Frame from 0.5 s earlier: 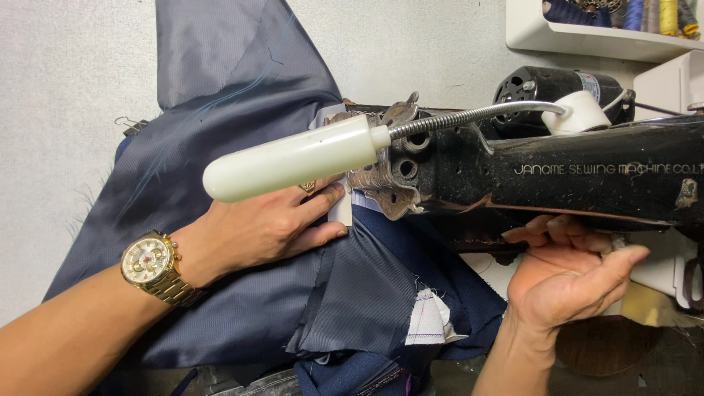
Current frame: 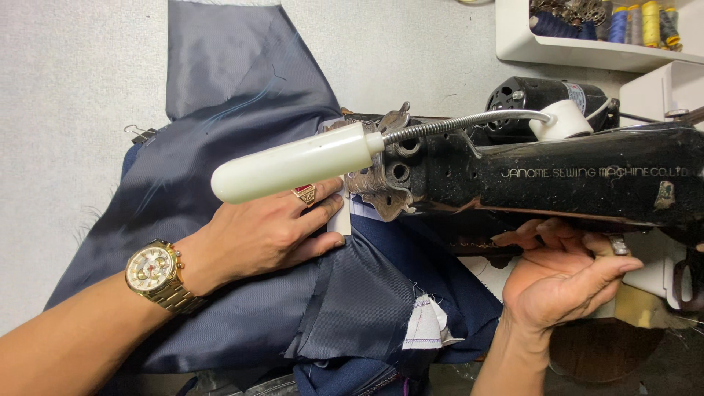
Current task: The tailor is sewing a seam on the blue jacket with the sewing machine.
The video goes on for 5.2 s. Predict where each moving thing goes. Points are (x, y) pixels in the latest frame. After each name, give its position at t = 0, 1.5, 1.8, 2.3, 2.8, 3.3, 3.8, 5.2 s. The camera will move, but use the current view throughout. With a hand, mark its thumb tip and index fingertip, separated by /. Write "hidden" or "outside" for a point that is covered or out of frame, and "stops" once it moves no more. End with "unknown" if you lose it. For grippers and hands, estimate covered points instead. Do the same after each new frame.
navy blue jacket with satin lining: (264, 270) (257, 216) (250, 221) (239, 267) (226, 262) (226, 262) (226, 262) (204, 231)
white card guide strip: (340, 205) (339, 177) (331, 183) (283, 251) (523, 327) (598, 236) stops
red-handled thread snips: hidden (583, 264) (583, 264) (583, 264) (589, 247) (575, 311) (237, 359) (312, 274)
left hand: (339, 243)/(337, 207) (334, 249)/(327, 234) (328, 264)/(325, 253) outside/(230, 371) outside (583, 370)/(548, 354) (277, 395)/(302, 354) (284, 289)/(287, 289)

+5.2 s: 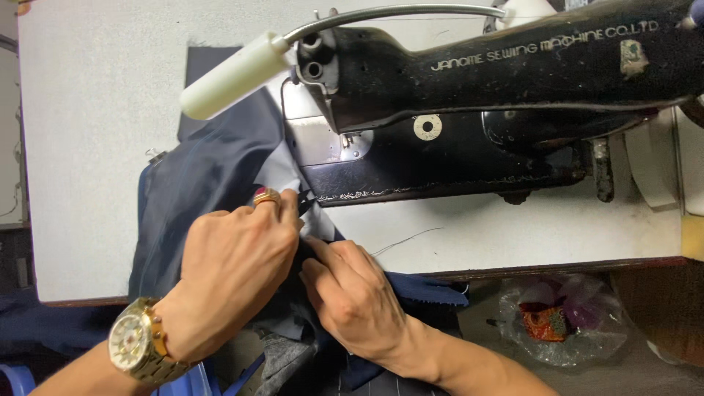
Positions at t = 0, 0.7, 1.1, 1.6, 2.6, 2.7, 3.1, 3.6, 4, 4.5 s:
navy blue jacket with satin lining: (231, 192) (217, 195) (211, 209) (215, 221) (229, 221) (233, 222) stops
red-handled thread snips: (299, 208) (303, 211) (267, 214) (252, 225) (233, 231) stops
left hand: (272, 218)/(275, 219) (285, 228)/(287, 215) (269, 229)/(257, 216) (251, 241)/(239, 218) (232, 243)/(221, 224) (232, 242)/(221, 224) (230, 243)/(217, 226) stops
right hand: (308, 274)/(312, 270) (318, 267)/(318, 270) (307, 267)/(324, 276) (288, 281)/(303, 279) (273, 232)/(262, 235) (271, 235)/(262, 236) (272, 224)/(266, 224) (267, 219)/(262, 224) (279, 226)/(282, 237) (274, 220)/(268, 213)

